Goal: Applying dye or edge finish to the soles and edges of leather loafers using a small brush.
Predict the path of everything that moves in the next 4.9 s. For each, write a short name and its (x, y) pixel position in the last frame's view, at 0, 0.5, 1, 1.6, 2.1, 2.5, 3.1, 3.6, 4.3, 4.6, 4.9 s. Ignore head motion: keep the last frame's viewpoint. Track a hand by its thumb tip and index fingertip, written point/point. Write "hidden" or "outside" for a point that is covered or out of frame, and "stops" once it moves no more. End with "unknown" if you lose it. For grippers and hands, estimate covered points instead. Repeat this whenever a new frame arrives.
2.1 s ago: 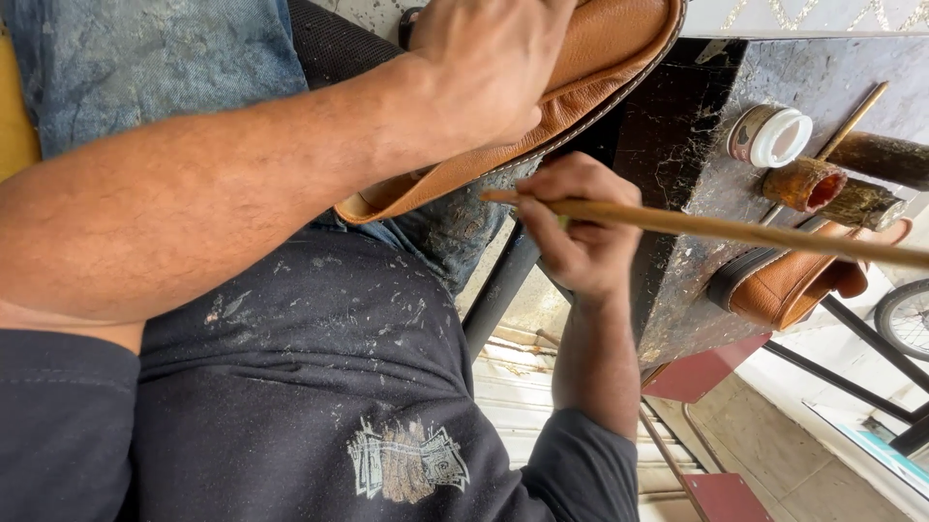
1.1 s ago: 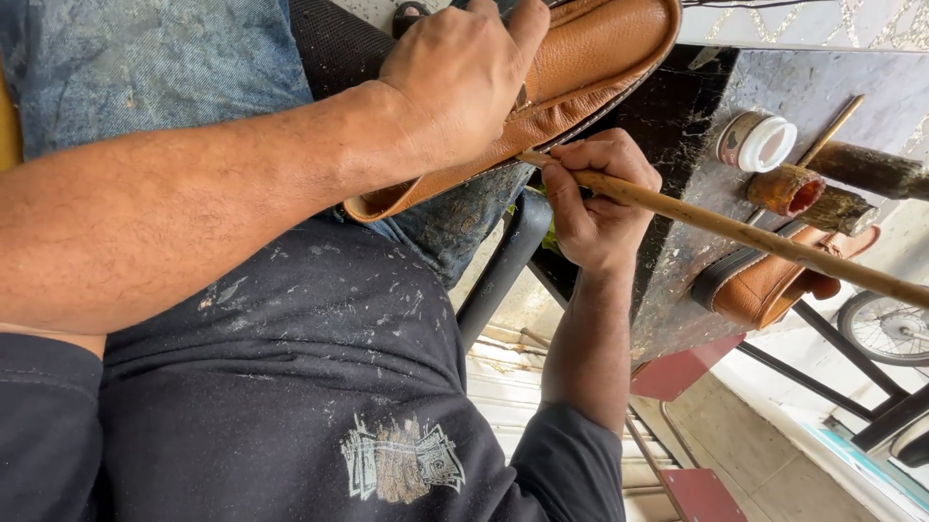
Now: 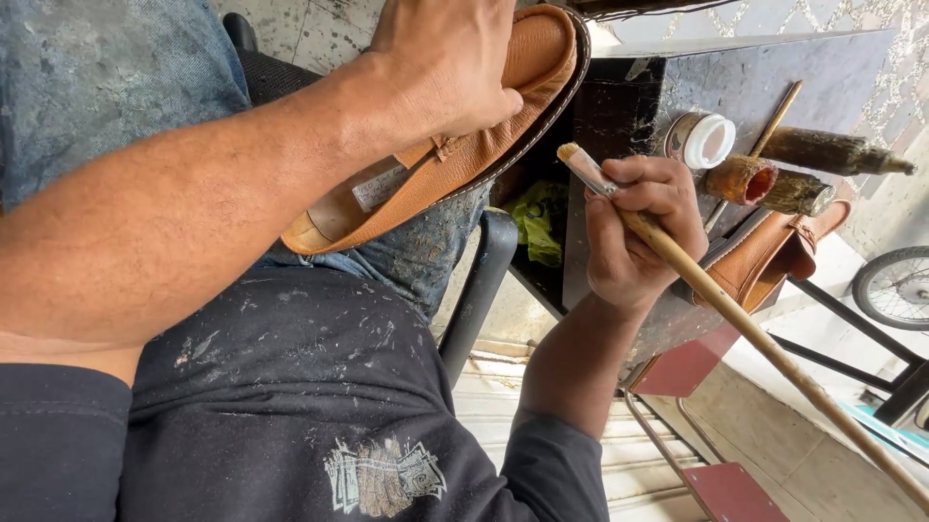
tan leather loafer with gold buckle: (443, 152) (445, 151) (446, 143) (467, 132) (466, 155) (470, 151) (471, 151) (476, 147) (470, 118) (456, 152) (381, 281)
long wooden-handled paintbrush: (733, 312) (755, 248) (743, 276) (790, 233) (725, 254) (783, 209) (801, 138) (781, 141) (650, 298) (591, 285) (524, 337)
left hand: (521, 97)/(489, 13) (527, 98)/(495, 16) (520, 96)/(494, 19) (567, 93)/outside (551, 86)/(544, 17) (557, 67)/(548, 12) (553, 71)/(548, 1) (551, 71)/outside (593, 77)/(596, 4) (559, 121)/outside (379, 218)/(259, 39)
right hand: (600, 189)/(617, 205) (560, 112)/(554, 130) (611, 94)/(622, 113) (668, 97)/(676, 115) (604, 75)/(610, 75) (618, 27)/(633, 44) (659, 42)/(673, 51) (675, 79)/(681, 98) (630, 224)/(647, 187) (517, 226)/(634, 140) (430, 257)/(577, 191)

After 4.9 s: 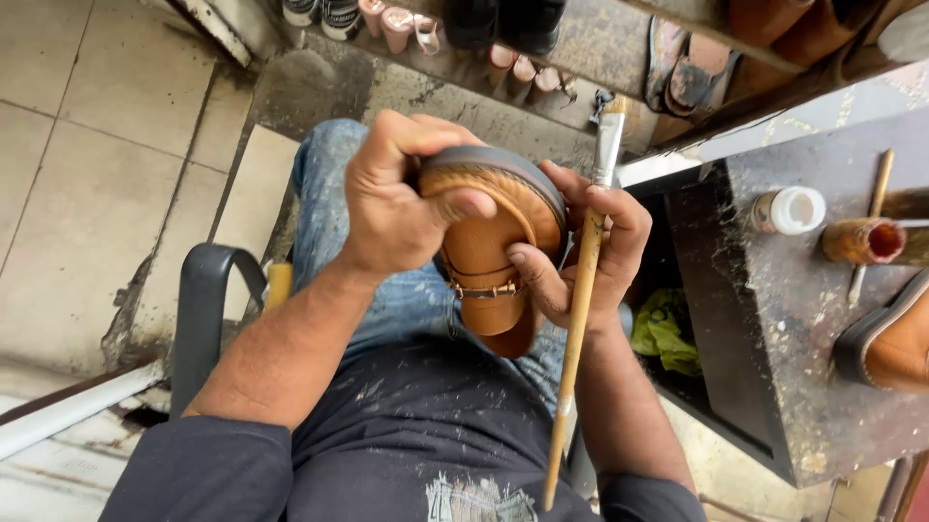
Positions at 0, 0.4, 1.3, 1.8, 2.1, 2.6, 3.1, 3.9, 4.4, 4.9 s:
tan leather loafer with gold buckle: (491, 254) (451, 279) (445, 276) (513, 279) (544, 295) (546, 307) (552, 287) (569, 273) (548, 274) (510, 205)
long wooden-handled paintbrush: (582, 297) (532, 322) (520, 312) (611, 307) (650, 310) (665, 312) (698, 301) (704, 271) (629, 256) (647, 330)
left hand: (486, 209)/(445, 151) (410, 234)/(387, 167) (394, 230)/(375, 195) (490, 241)/(478, 172) (558, 234)/(539, 173) (604, 230)/(604, 182) (573, 252)/(578, 209) (543, 323)/(542, 241) (530, 301)/(537, 237) (501, 220)/(505, 203)
right hand: (518, 253)/(591, 199) (490, 251)/(529, 229) (486, 253)/(504, 236) (565, 225)/(599, 214) (576, 240)/(658, 200) (620, 224)/(686, 214) (647, 218)/(708, 201) (641, 203)/(698, 175) (598, 235)/(625, 204) (597, 249)/(618, 233)

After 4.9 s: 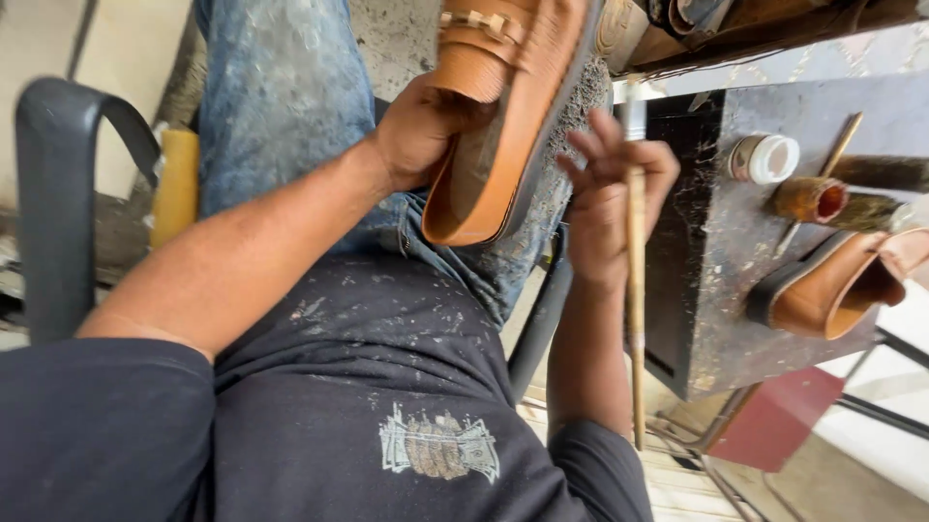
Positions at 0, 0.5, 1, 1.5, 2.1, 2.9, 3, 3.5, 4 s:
tan leather loafer with gold buckle: (508, 94) (467, 102) (479, 101) (484, 118) (478, 126) (472, 116) (465, 113) (453, 112) (458, 109)
long wooden-handled paintbrush: (636, 261) (586, 243) (597, 231) (572, 261) (564, 265) (551, 269) (548, 265) (531, 267) (532, 265)
left hand: (495, 111)/(501, 90) (482, 122)/(481, 99) (501, 138)/(488, 101) (506, 158)/(493, 111) (482, 166)/(468, 146) (460, 167)/(469, 128) (454, 163)/(463, 124) (446, 164)/(460, 127) (376, 192)/(396, 158)
right hand: (600, 166)/(631, 149) (518, 196)/(555, 157) (540, 202)/(568, 148) (526, 173)/(573, 157) (520, 183)/(554, 167) (520, 182)/(557, 172) (514, 182)/(555, 169) (489, 184)/(535, 168) (496, 180)/(538, 163)

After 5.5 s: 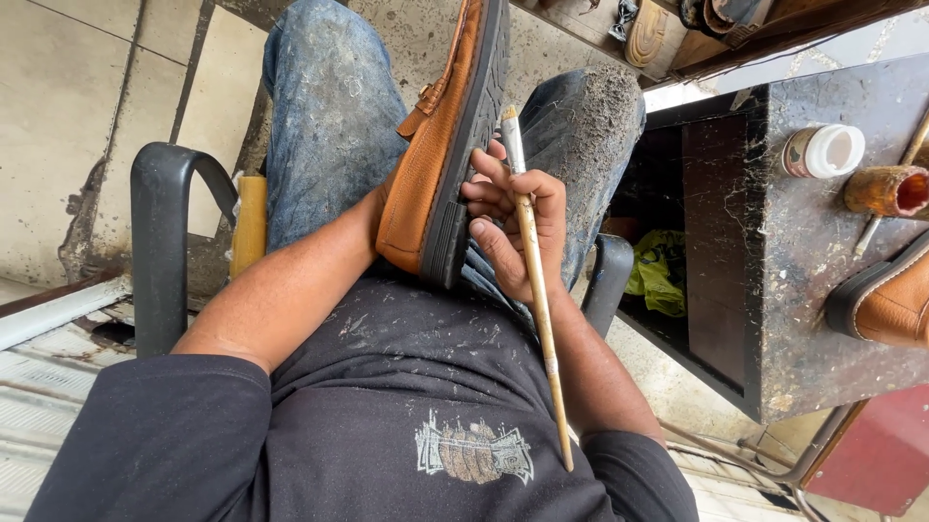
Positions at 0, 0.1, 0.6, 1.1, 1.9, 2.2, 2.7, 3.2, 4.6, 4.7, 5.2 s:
tan leather loafer with gold buckle: (447, 130) (448, 131) (447, 133) (468, 124) (467, 117) (435, 126) (447, 132) (461, 122) (451, 138) (451, 137) (448, 127)
long wooden-handled paintbrush: (537, 287) (538, 287) (534, 284) (552, 279) (556, 276) (606, 284) (706, 274) (653, 282) (517, 265) (516, 261) (556, 240)
left hand: (404, 238)/(438, 210) (405, 240)/(440, 213) (402, 248)/(444, 226) (399, 254)/(448, 235) (466, 162)/(530, 152) (424, 149)/(497, 145) (453, 146)/(510, 156) (408, 165)/(500, 157) (376, 175)/(441, 192) (386, 178)/(448, 198) (449, 123)/(513, 150)
right hand: (475, 221)/(516, 185) (475, 220)/(516, 184) (471, 222)/(512, 183) (502, 202)/(544, 174) (498, 204)/(544, 177) (566, 201)/(575, 169) (649, 218)/(607, 186) (621, 182)/(620, 155) (461, 204)/(484, 162) (457, 200)/(480, 160) (497, 175)/(537, 138)

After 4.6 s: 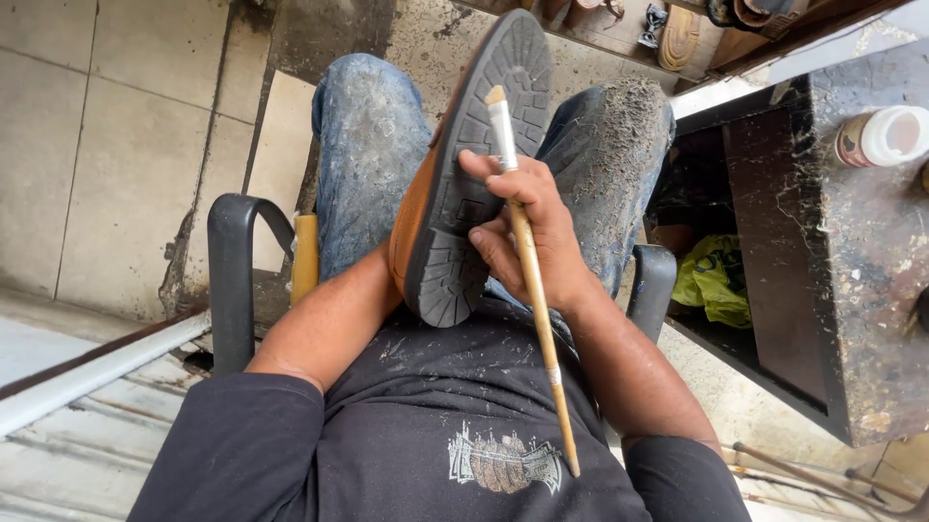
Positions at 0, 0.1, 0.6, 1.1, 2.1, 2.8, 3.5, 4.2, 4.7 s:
tan leather loafer with gold buckle: (467, 167) (466, 166) (463, 157) (431, 153) (423, 139) (448, 128) (491, 159) (472, 212) (477, 227)
long wooden-handled paintbrush: (534, 283) (534, 279) (568, 256) (702, 247) (679, 232) (662, 243) (577, 258) (575, 263) (574, 272)
left hand: (404, 206)/(466, 217) (412, 209)/(472, 222) (464, 153)/(528, 172) (421, 124)/(497, 157) (444, 142)/(482, 143) (471, 163)/(477, 156) (508, 226)/(509, 183) (463, 184)/(447, 118) (464, 189)/(453, 135)
right hand: (476, 228)/(492, 187) (473, 224)/(488, 186) (511, 197)/(543, 159) (702, 193)/(668, 138) (676, 184)/(639, 147) (633, 174)/(628, 151) (530, 173)/(578, 154) (516, 203)/(569, 174) (526, 194)/(577, 173)

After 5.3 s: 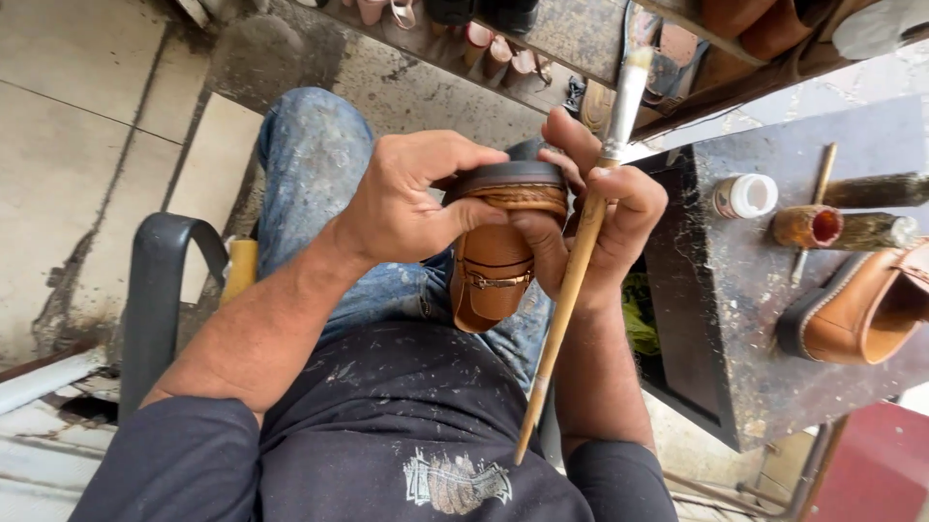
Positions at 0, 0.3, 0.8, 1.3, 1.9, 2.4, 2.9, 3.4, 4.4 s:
tan leather loafer with gold buckle: (496, 244) (524, 244) (497, 199) (351, 94) (459, 188) (486, 204) (458, 217) (455, 234) (452, 177)
long wooden-handled paintbrush: (581, 258) (650, 254) (704, 253) (492, 307) (506, 345) stops
left hand: (512, 209)/(505, 157) (484, 273)/(520, 141) (501, 250)/(508, 193) (383, 125)/(324, 68) (490, 251)/(497, 202) (498, 291)/(495, 195) (421, 56)/(485, 42) (438, 89)/(501, 72) (438, 182)/(462, 161)
right hand: (516, 211)/(594, 181) (603, 190)/(683, 171) (664, 148)/(637, 162) (499, 349)/(526, 334) (484, 232)/(472, 198) (459, 263)/(461, 208) (417, 205)/(403, 153) (413, 225)/(393, 182) (462, 369)/(484, 310)

